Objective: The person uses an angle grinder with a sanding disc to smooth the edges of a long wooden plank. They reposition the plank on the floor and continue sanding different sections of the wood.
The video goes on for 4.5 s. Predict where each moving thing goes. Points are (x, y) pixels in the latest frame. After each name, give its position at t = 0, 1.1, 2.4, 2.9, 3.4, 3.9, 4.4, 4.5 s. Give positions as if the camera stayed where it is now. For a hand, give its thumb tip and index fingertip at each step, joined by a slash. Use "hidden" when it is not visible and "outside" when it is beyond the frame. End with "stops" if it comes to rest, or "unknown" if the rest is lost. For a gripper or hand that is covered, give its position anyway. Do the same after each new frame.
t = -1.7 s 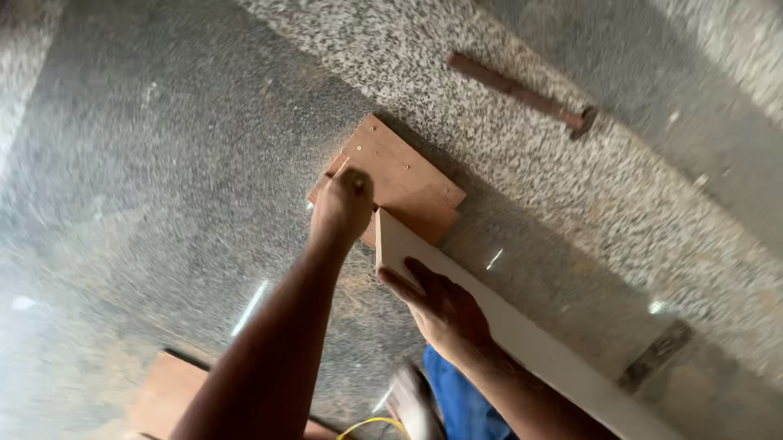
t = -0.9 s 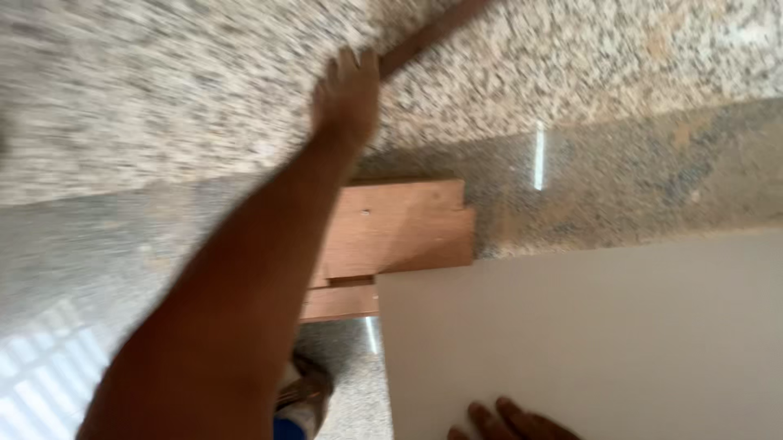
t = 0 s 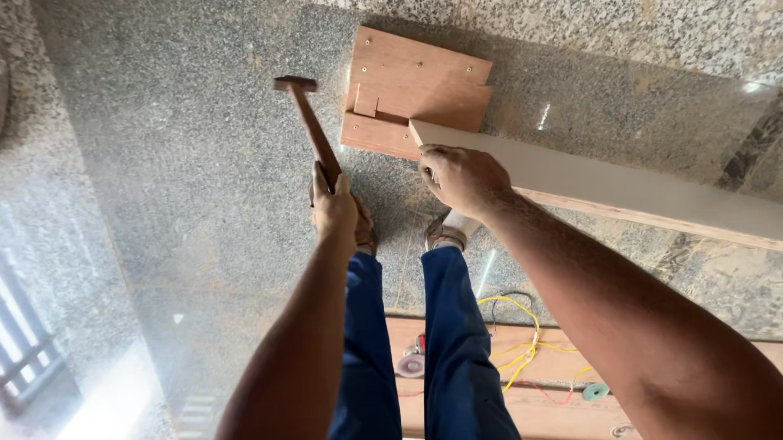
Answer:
wooden-handled hammer: (316, 137) (324, 137) (262, 91) (280, 99) stops
long white laminated plank: (612, 196) (614, 192) (588, 175) (537, 157) (546, 158) (591, 187) (596, 184) (578, 177)
plywood wedge: (428, 105) (428, 105) (428, 105) (462, 108) (427, 103) (440, 101) stops
left hand: (346, 176)/(321, 161) (337, 162)/(325, 148) (299, 161)/(278, 129) (401, 127)/(397, 85) (366, 113)/(351, 83) (413, 167)/(422, 134) (387, 157)/(396, 138) (360, 146)/(358, 133)
right hand: (426, 174)/(431, 169) (431, 181)/(428, 167) (435, 195)/(432, 160) (432, 195)/(432, 156) (432, 179)/(431, 156) (437, 181)/(431, 161) (432, 197)/(433, 172) (431, 195)/(434, 169)

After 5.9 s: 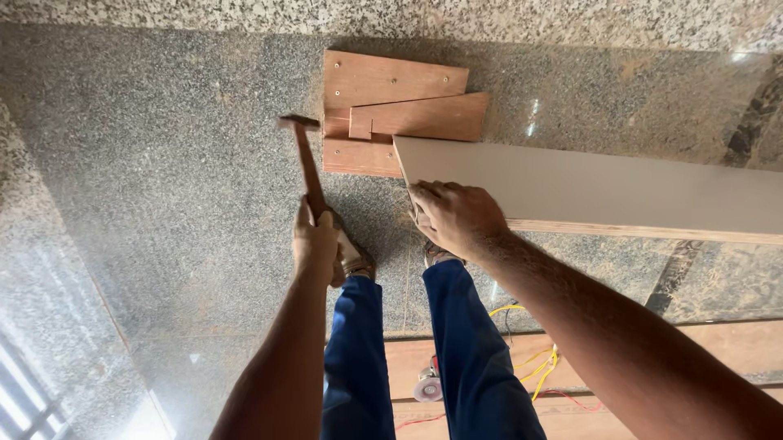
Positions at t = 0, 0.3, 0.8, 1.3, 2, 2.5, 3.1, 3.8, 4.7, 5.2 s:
wooden-handled hammer: (311, 177) (241, 141) (247, 114) stops
long white laminated plank: (606, 193) (602, 193) (614, 185) (651, 177) (672, 206) (730, 231) (743, 162) outside (777, 178) (688, 228)
left hand: (323, 214)/(307, 194) (261, 192)/(242, 166) (411, 199)/(423, 167) (397, 201)/(410, 170) (419, 175)/(402, 184) (433, 170)/(411, 185) (441, 108)/(402, 138) (460, 201)/(421, 207) (470, 157)/(413, 126) (405, 183)/(402, 162)
right hand: (419, 221)/(415, 186) (419, 220)/(416, 188) (422, 216)/(429, 185) (542, 204)/(543, 183) (659, 220)/(645, 226) (648, 256)/(641, 262) (667, 250)/(614, 241) (636, 122)/(696, 9) (706, 133)/(767, 99) (600, 232)/(642, 218)

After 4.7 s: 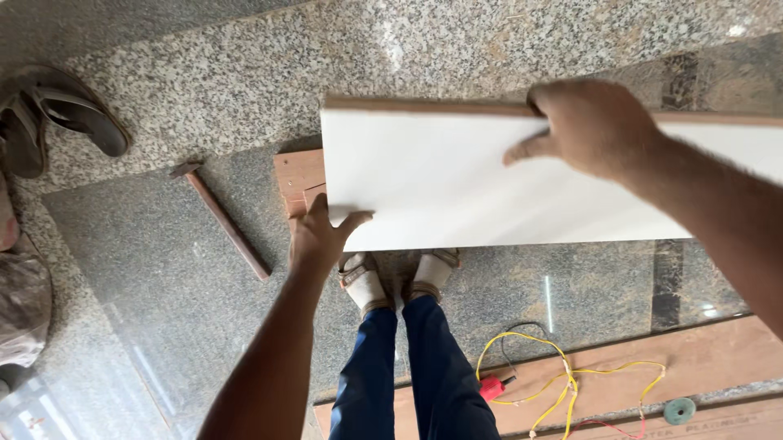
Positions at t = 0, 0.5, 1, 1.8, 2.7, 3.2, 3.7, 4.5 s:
long white laminated plank: (587, 183) (562, 234) (529, 238) (598, 239) (657, 251) (752, 248) outside outside
left hand: (368, 216)/(326, 202) (346, 243)/(342, 227) (334, 223)/(339, 225) (423, 215)/(410, 193) (514, 285)/(535, 253) (610, 290)/(614, 251) outside/(779, 253) outside
right hand: (508, 165)/(548, 130) (480, 254)/(507, 235) (478, 282)/(484, 258) (443, 268)/(455, 245) outside/(780, 310) outside/(776, 265) outside outside

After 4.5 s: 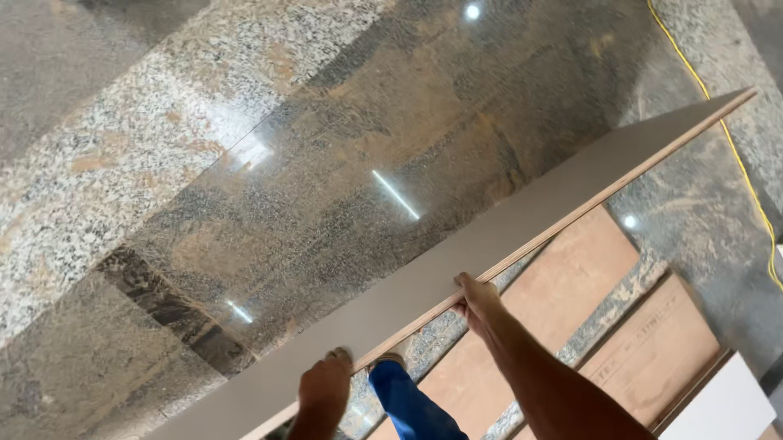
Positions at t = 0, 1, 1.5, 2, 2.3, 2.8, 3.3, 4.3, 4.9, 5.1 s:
long white laminated plank: (422, 293) (298, 251) (141, 375) (77, 419) outside outside outside outside outside outside
left hand: (339, 362)/(335, 351) (287, 279)/(289, 279) (276, 341)/(275, 329) outside outside outside outside outside outside outside
right hand: (456, 275)/(452, 282) (344, 177)/(366, 161) (180, 377)/(183, 361) (128, 401)/(133, 384) outside outside outside outside outside outside

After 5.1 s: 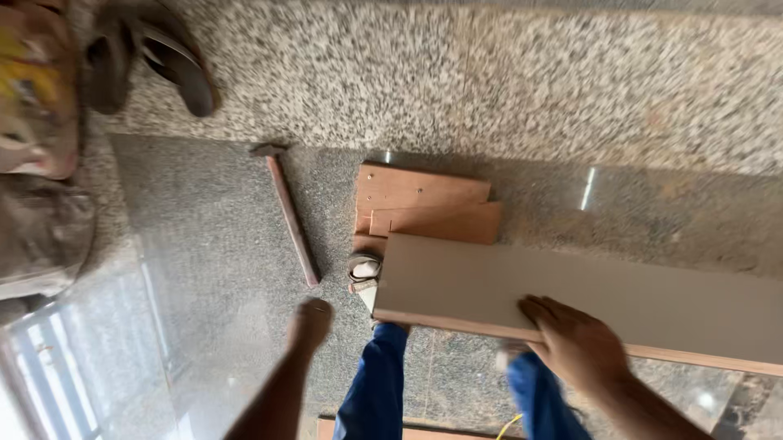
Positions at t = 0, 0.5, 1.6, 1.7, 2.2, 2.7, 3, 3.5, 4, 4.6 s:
wooden-handled hammer: (291, 216) (287, 212) (551, 242) (569, 243) (574, 225) (542, 239) (577, 233) (474, 217) (250, 217) (253, 244)
long white laminated plank: (599, 299) (551, 358) (584, 284) (587, 287) (592, 288) (591, 293) (592, 292) (607, 295) (611, 259) (611, 259)
left hand: (331, 303)/(330, 310) (301, 235)/(278, 227) (517, 232)/(538, 218) (535, 230)/(558, 217) (513, 238)/(528, 216) (515, 251)/(524, 229) (534, 258)/(543, 236) (435, 255)/(433, 227) (246, 267)/(247, 229) (269, 327)/(265, 310)
right hand: (536, 339)/(528, 301) (532, 383)/(539, 332) (489, 305)/(501, 315) (489, 303)/(500, 315) (491, 305)/(505, 315) (494, 310)/(510, 320) (496, 307)/(506, 324) (480, 324)/(495, 314) (454, 393)/(501, 369) outside

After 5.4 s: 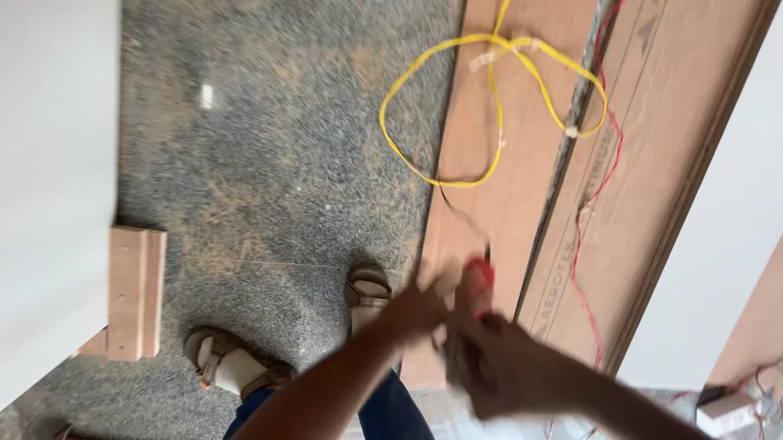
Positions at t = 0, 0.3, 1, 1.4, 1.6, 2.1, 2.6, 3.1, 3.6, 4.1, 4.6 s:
red angle grinder with sanding disc: (475, 306) outside outside outside outside (94, 357) (72, 429) (77, 384) (98, 376) outside (73, 322)
left hand: (454, 324)/(472, 292) (416, 374)/(411, 338) outside outside outside outside outside outside outside outside outside/(15, 414)
right hand: (467, 391)/(450, 346) outside/(380, 431) outside outside outside (172, 328)/(204, 332) (112, 402)/(162, 401) (125, 366)/(171, 378) (149, 350)/(195, 351) (135, 400)/(195, 407) (129, 335)/(151, 356)

